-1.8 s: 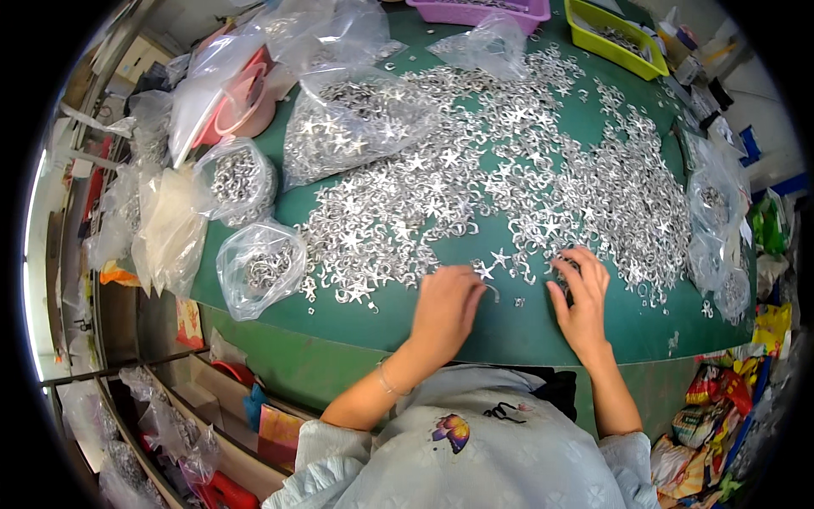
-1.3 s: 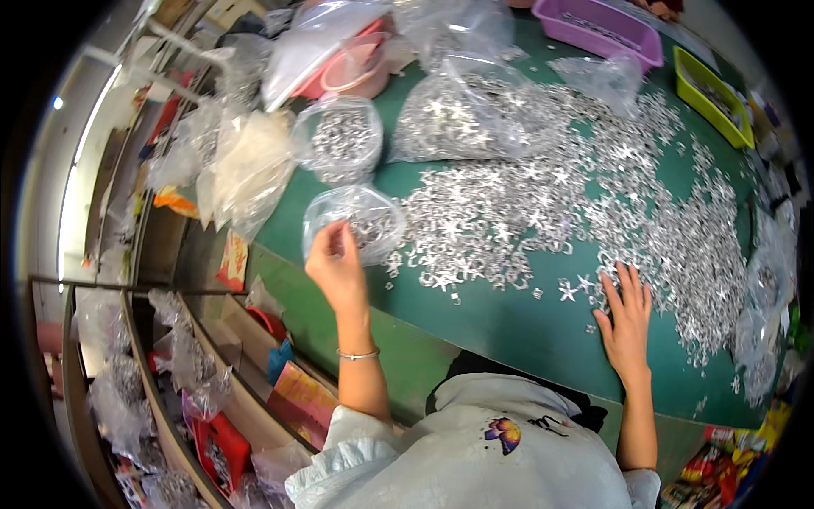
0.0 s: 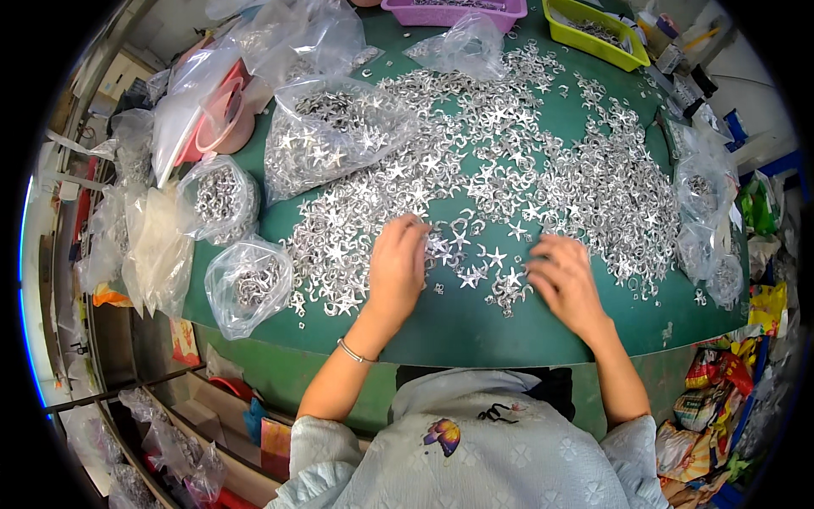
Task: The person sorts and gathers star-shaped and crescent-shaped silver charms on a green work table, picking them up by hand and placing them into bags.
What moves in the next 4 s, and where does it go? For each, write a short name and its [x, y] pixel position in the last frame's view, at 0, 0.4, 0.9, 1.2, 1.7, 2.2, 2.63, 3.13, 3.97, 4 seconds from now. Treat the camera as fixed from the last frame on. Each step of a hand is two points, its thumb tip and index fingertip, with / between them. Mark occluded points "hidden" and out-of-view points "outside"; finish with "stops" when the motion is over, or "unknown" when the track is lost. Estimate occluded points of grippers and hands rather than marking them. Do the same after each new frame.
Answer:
left hand: [427, 243]/[428, 230] [459, 301]/[460, 292] [466, 308]/[464, 283] [470, 296]/[470, 272] [447, 297]/[457, 280] [461, 329]/[471, 309] [422, 330]/[426, 311] [426, 295]/[422, 274] [445, 324]/[445, 308] [442, 321]/[441, 303]
right hand: [527, 280]/[526, 265] [521, 238]/[524, 232] [522, 249]/[524, 243] [503, 320]/[505, 311] [556, 270]/[555, 261] [524, 319]/[521, 303] [495, 335]/[491, 301] [464, 301]/[453, 274] [515, 329]/[510, 305] [517, 327]/[512, 303]

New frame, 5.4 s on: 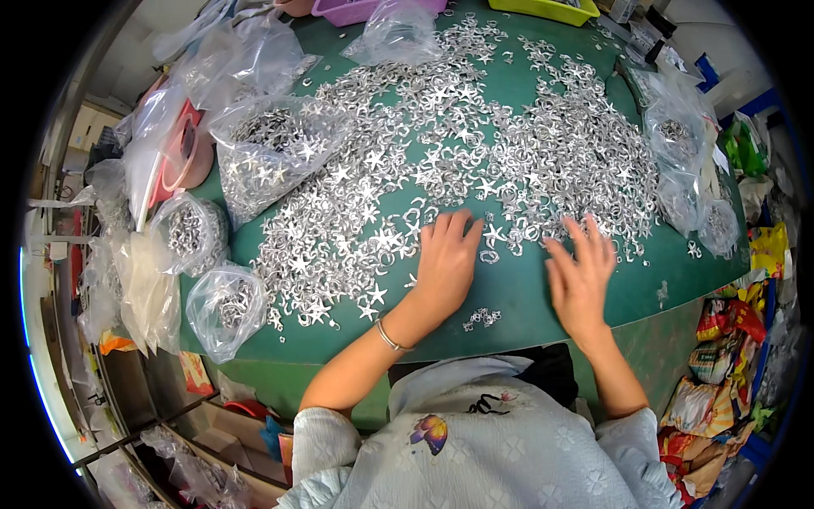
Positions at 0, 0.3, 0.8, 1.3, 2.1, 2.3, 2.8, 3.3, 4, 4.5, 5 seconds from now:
pile of silver star and crescent charms: [458, 159] [458, 159] [462, 162] [467, 158] [483, 159] stops
left hand: [470, 247]/[478, 222] [466, 264]/[479, 235] [480, 231]/[482, 220] [483, 324]/[499, 308] [497, 261]/[520, 239] [507, 273]/[537, 252] [507, 252]/[534, 231] [503, 253]/[524, 230] [506, 264]/[524, 245] [511, 265]/[526, 241] [550, 276]/[561, 267]
right hand: [549, 267]/[545, 243] [550, 255]/[549, 230] [512, 333]/[501, 306] [551, 291]/[560, 255] [543, 326]/[552, 288] [550, 298]/[557, 265] [567, 274]/[573, 250] [586, 279]/[593, 257] [568, 291]/[570, 267] [565, 299]/[570, 285] [585, 291]/[594, 283]

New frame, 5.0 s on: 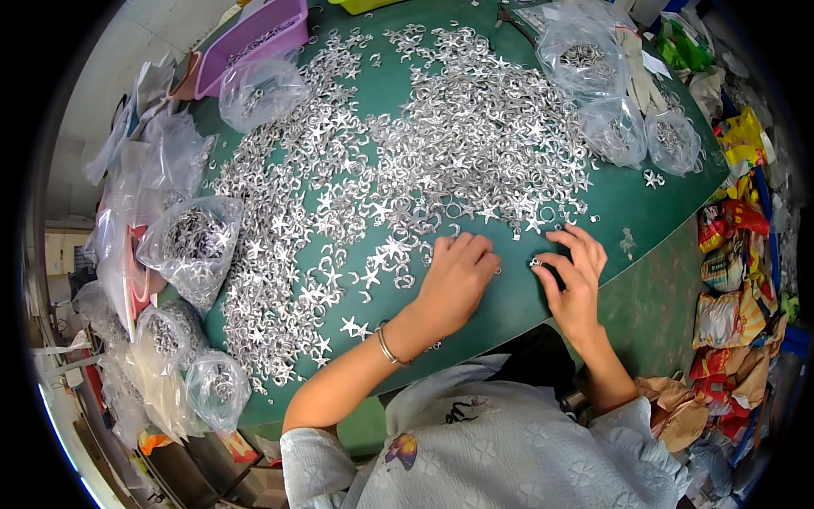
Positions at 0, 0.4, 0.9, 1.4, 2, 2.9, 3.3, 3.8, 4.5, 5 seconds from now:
pile of silver star and crescent charms: [385, 172] [387, 167] [387, 167] [387, 167] [394, 157] [412, 152] [412, 152] [405, 151] [399, 151] [400, 156]
left hand: [489, 269]/[495, 257] [491, 272]/[493, 255] [487, 261]/[491, 243] [565, 248]/[573, 229] [537, 229]/[543, 212] [549, 235]/[558, 222] [554, 262]/[566, 244] [526, 239]/[545, 222] [508, 182]/[532, 153] [493, 189]/[506, 151]
right hand: [533, 271]/[539, 261] [512, 245]/[526, 237] [529, 250]/[536, 243] [588, 233]/[597, 218] [558, 255]/[565, 237] [584, 248]/[591, 237] [571, 262]/[576, 244] [549, 261]/[558, 245] [584, 234]/[592, 224] [571, 253]/[573, 231]

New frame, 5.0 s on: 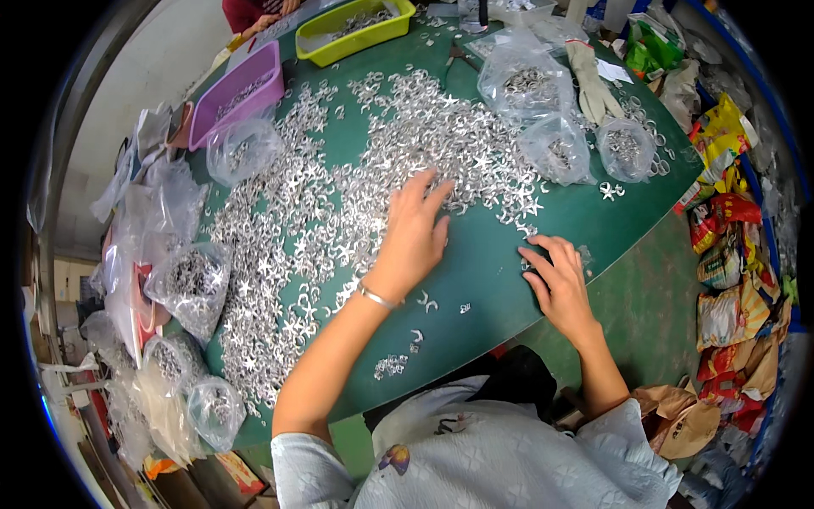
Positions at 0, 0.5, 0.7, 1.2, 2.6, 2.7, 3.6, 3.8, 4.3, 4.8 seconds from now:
pile of silver star and crescent charms: [359, 204] [350, 223] [349, 223] [332, 242] [315, 240] [316, 237] [314, 240] [313, 239] [312, 240] [318, 244]
left hand: [445, 225]/[452, 188] [429, 319]/[429, 295] [406, 290]/[409, 272] [419, 377]/[420, 354] [340, 310]/[338, 300] [357, 311]/[355, 294] [336, 304]/[331, 294] [330, 309]/[323, 301] [344, 308]/[337, 302] [387, 370]/[385, 351]
right hand: [529, 277]/[526, 256] [468, 309]/[467, 296] [454, 325]/[455, 316] [437, 327]/[428, 319] [392, 270]/[381, 252] [372, 275]/[359, 257] [358, 280]/[340, 270] [364, 285]/[347, 274] [412, 301]/[409, 295] [425, 349]/[407, 327]

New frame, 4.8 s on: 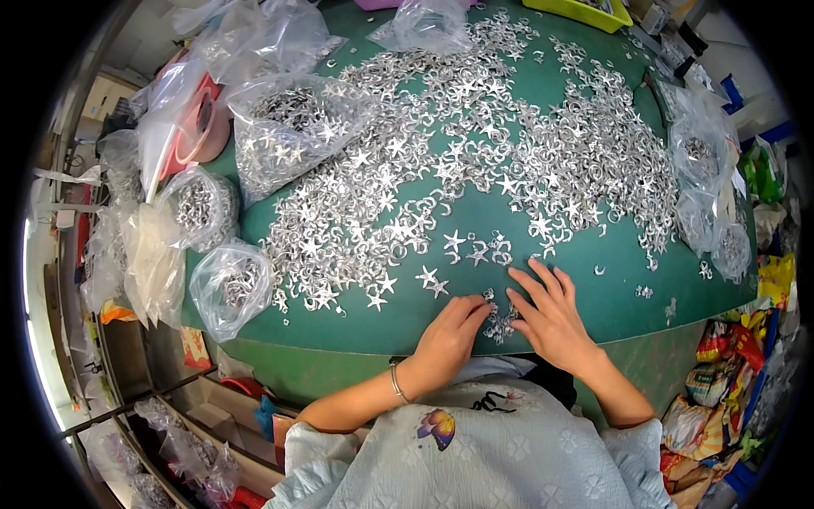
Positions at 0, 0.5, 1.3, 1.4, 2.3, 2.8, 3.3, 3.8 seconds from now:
pile of silver star and crescent charms: [471, 159] [471, 155] [466, 149] [467, 149] [475, 154] [473, 155] [463, 158] [450, 157]
left hand: [474, 320]/[487, 301] [449, 254]/[461, 232] [438, 217]/[439, 207] [437, 217]/[438, 209] [485, 286]/[503, 263] [458, 289]/[477, 264] [428, 270]/[442, 240] [411, 239]/[419, 212]
right hand: [520, 317]/[517, 287] [531, 269]/[525, 239] [547, 216]/[550, 206] [542, 222]/[543, 205] [524, 322]/[520, 282] [513, 337]/[511, 288] [447, 213]/[434, 182] [489, 275]/[477, 238]

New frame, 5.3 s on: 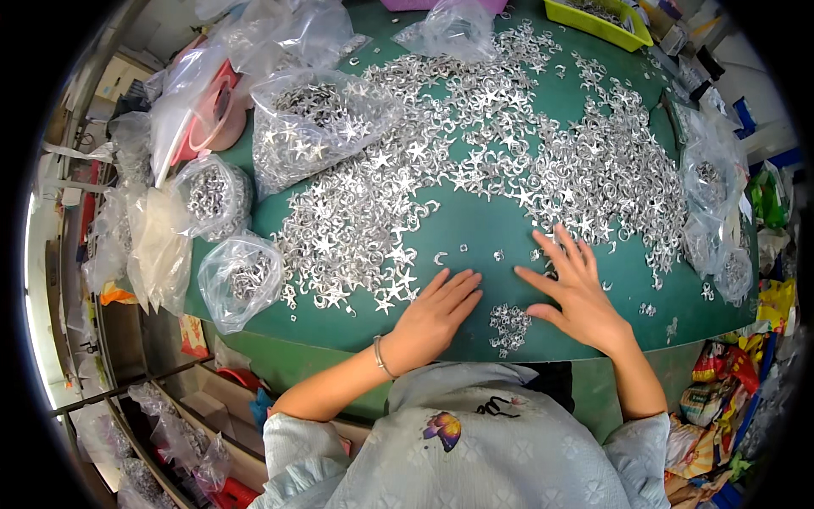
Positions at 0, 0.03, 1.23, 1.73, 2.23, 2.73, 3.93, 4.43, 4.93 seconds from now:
left hand: [449, 316]/[479, 292] [446, 315]/[474, 292] [454, 247]/[472, 214] [453, 284]/[472, 256] [453, 253]/[464, 229] [453, 232]/[454, 223] [468, 230]/[485, 196] [470, 264]/[496, 227] [472, 243]/[492, 206]
right hand: [529, 314]/[521, 273] [531, 307]/[526, 266] [502, 257]/[490, 218] [522, 242]/[500, 221] [538, 243]/[516, 220] [522, 248]/[516, 231] [508, 247]/[500, 210] [553, 231]/[547, 206] [523, 230]/[528, 196]

